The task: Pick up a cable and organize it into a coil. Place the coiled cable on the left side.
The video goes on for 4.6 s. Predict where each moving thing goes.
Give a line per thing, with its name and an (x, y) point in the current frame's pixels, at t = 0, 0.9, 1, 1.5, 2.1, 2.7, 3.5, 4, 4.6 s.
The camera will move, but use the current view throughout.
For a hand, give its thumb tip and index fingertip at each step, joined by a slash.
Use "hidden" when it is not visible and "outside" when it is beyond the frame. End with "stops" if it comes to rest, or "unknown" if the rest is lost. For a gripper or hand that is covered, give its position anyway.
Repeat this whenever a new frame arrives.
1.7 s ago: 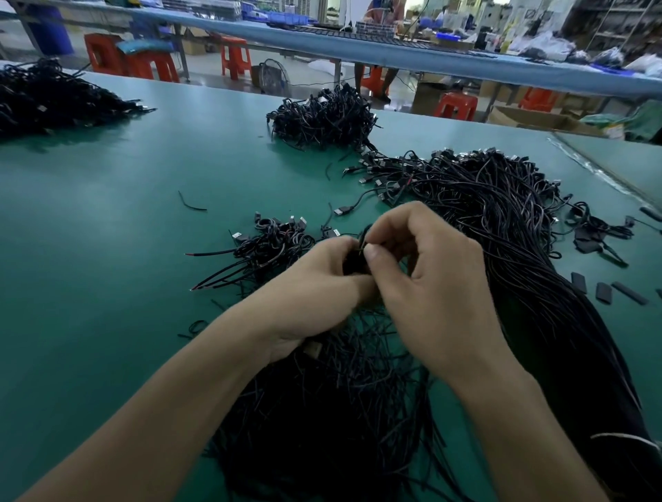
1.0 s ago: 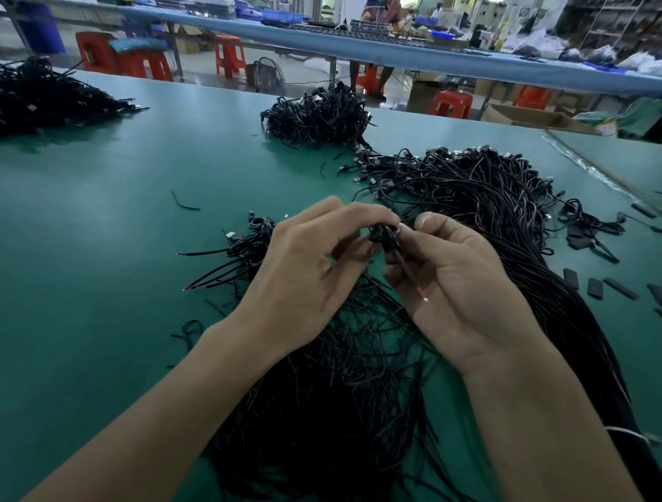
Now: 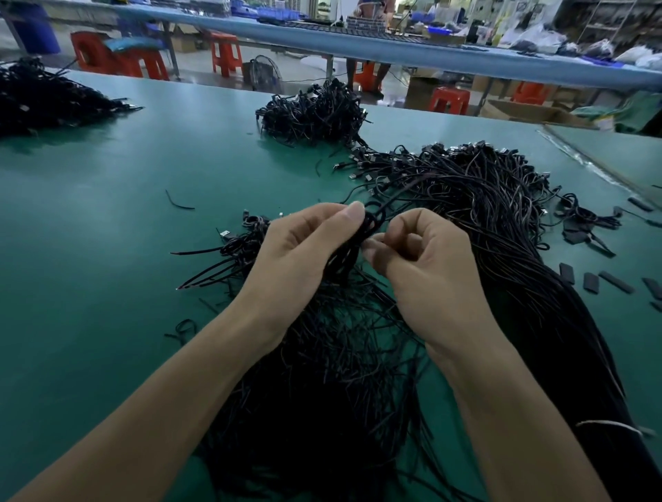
black USB cable: (354, 240) (344, 243) (347, 251) (365, 225) (370, 243) (312, 214) (279, 233) (238, 230) (238, 230)
black USB cable: hidden hidden hidden hidden hidden hidden hidden (361, 256) (310, 254)
left hand: (355, 206)/(375, 236) (349, 193)/(382, 231) (350, 193)/(384, 242) (348, 202)/(387, 248) (366, 263)/(383, 255) (315, 225)/(328, 203) (253, 228)/(291, 220) (345, 261)/(350, 214) (186, 151)/(250, 200)
right hand: (359, 243)/(384, 246) (349, 257)/(376, 255) (359, 250)/(389, 251) (369, 238)/(397, 240) (370, 254)/(397, 254) (388, 251)/(399, 240) (424, 293)/(426, 285) (360, 252)/(358, 257) (408, 266)/(422, 283)

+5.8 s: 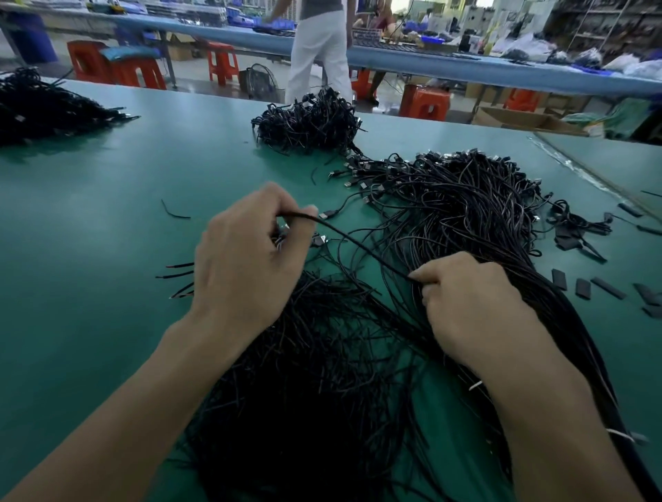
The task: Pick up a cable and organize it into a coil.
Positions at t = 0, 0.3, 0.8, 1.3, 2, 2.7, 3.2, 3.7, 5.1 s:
black USB cable: (346, 238) (357, 245) (310, 250) (332, 288) (317, 248) (305, 242) (323, 292) (318, 289) (306, 240)
left hand: (311, 204)/(300, 225) (337, 233)/(331, 254) (338, 195)/(375, 240) (348, 230)/(366, 284) (308, 178)/(353, 183) (295, 164)/(338, 186) (359, 237)/(378, 293) (363, 241)/(315, 288) (305, 198)/(278, 266)
right hand: (424, 284)/(405, 268) (347, 244)/(342, 263) (348, 253)/(343, 287) (336, 257)/(351, 292) (330, 267)/(366, 314) (332, 252)/(328, 290) (335, 265)/(349, 271) (342, 280)/(365, 276) (310, 343)/(337, 343)

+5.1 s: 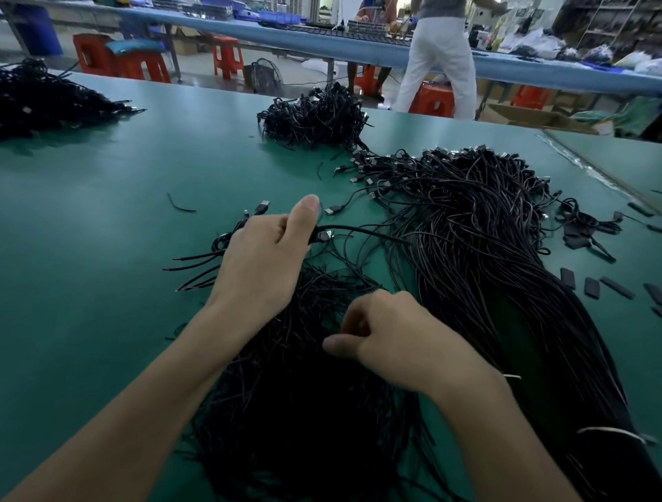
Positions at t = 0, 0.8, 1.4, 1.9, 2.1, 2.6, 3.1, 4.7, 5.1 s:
black USB cable: (314, 234) (321, 235) (326, 232) (318, 229) (315, 229) (314, 284) (325, 284) (339, 295) (347, 276)
black twist tie: hidden hidden (331, 246) (328, 242) (320, 252) hidden hidden hidden (361, 253)
left hand: (314, 191)/(285, 260) (312, 187)/(286, 257) (307, 178)/(357, 228) (296, 175)/(360, 199) (297, 178)/(351, 223) (322, 217)/(315, 269) (336, 261)/(327, 288) (356, 307)/(348, 315) (368, 258)/(379, 257)
right hand: (316, 338)/(343, 339) (384, 261)/(383, 283) (343, 248)/(340, 251) (325, 253)/(327, 255) (329, 266)/(318, 274) (329, 276)/(318, 268) (333, 265)/(330, 270) (336, 281)/(332, 277) (365, 242)/(371, 244)

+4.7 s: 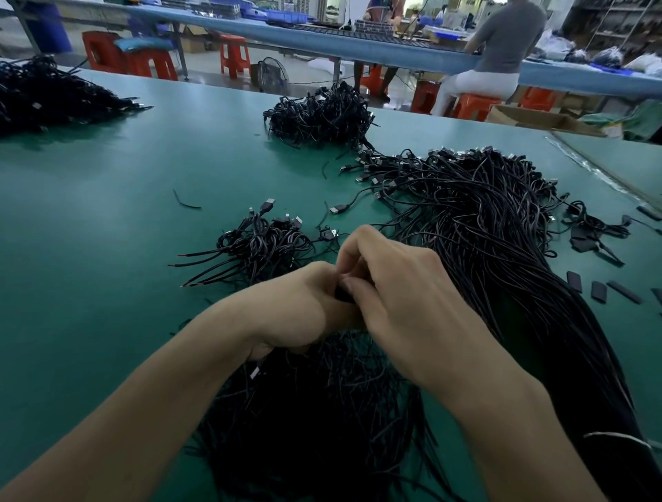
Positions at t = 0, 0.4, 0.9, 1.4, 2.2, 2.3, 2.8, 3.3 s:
black USB cable: (343, 293) (352, 274) (375, 236) (389, 224) (370, 237) (374, 233) (383, 230) (351, 238)
black twist tie: hidden (367, 251) (381, 243) (383, 247) (384, 248) (384, 248) (385, 248) (366, 247)
left hand: (360, 306)/(352, 313) (373, 256)/(385, 256) (372, 247)/(394, 222) (384, 258)/(370, 225) (390, 253)/(365, 220) (395, 257)/(376, 209) (380, 253)/(393, 266) (362, 203)/(380, 265)
right hand: (341, 279)/(337, 275) (371, 241)/(377, 242) (384, 240)/(412, 241) (382, 243)/(413, 245) (370, 258)/(396, 261) (373, 257)/(404, 257) (388, 234)/(428, 241) (369, 246)/(403, 258)

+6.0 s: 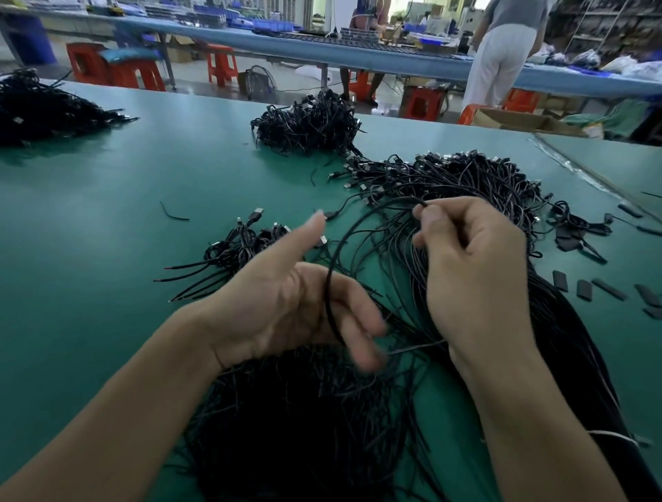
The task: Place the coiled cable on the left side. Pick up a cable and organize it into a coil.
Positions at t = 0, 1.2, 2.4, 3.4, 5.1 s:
black USB cable: (346, 236) (289, 243) hidden hidden hidden
left hand: (336, 227)/(375, 334) (334, 290)/(330, 225) (359, 293)/(363, 288) (371, 319)/(368, 316) (218, 174)/(241, 180)
right hand: (431, 201)/(416, 207) (381, 250)/(383, 280) (406, 256)/(476, 185) (430, 338)/(429, 326) (318, 256)/(393, 345)

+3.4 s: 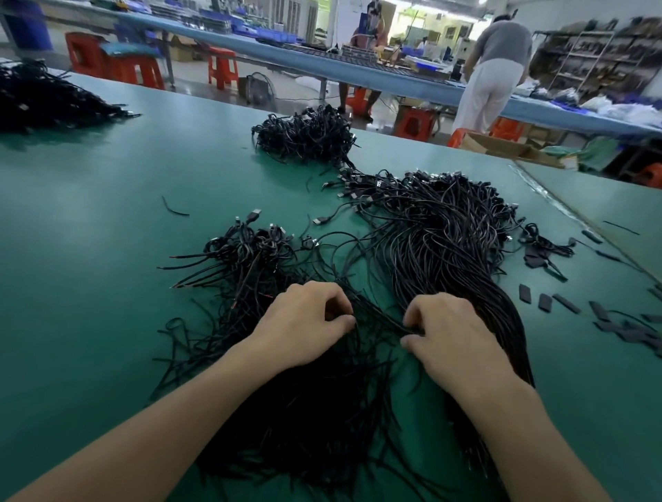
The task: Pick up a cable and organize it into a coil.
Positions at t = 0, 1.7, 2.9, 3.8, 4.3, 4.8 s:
black USB cable: hidden (288, 218) (310, 213) (363, 241) (283, 254) (331, 269)
left hand: (356, 315)/(353, 313) (229, 176)/(250, 182) (257, 188)/(275, 210) (365, 229)/(341, 302) (289, 191)/(326, 193) (353, 223)/(343, 294)
right hand: (407, 335)/(407, 323) (319, 247)/(373, 322) (378, 209)/(384, 266) (364, 224)/(363, 240) (307, 290)/(311, 319) (352, 240)/(357, 258)

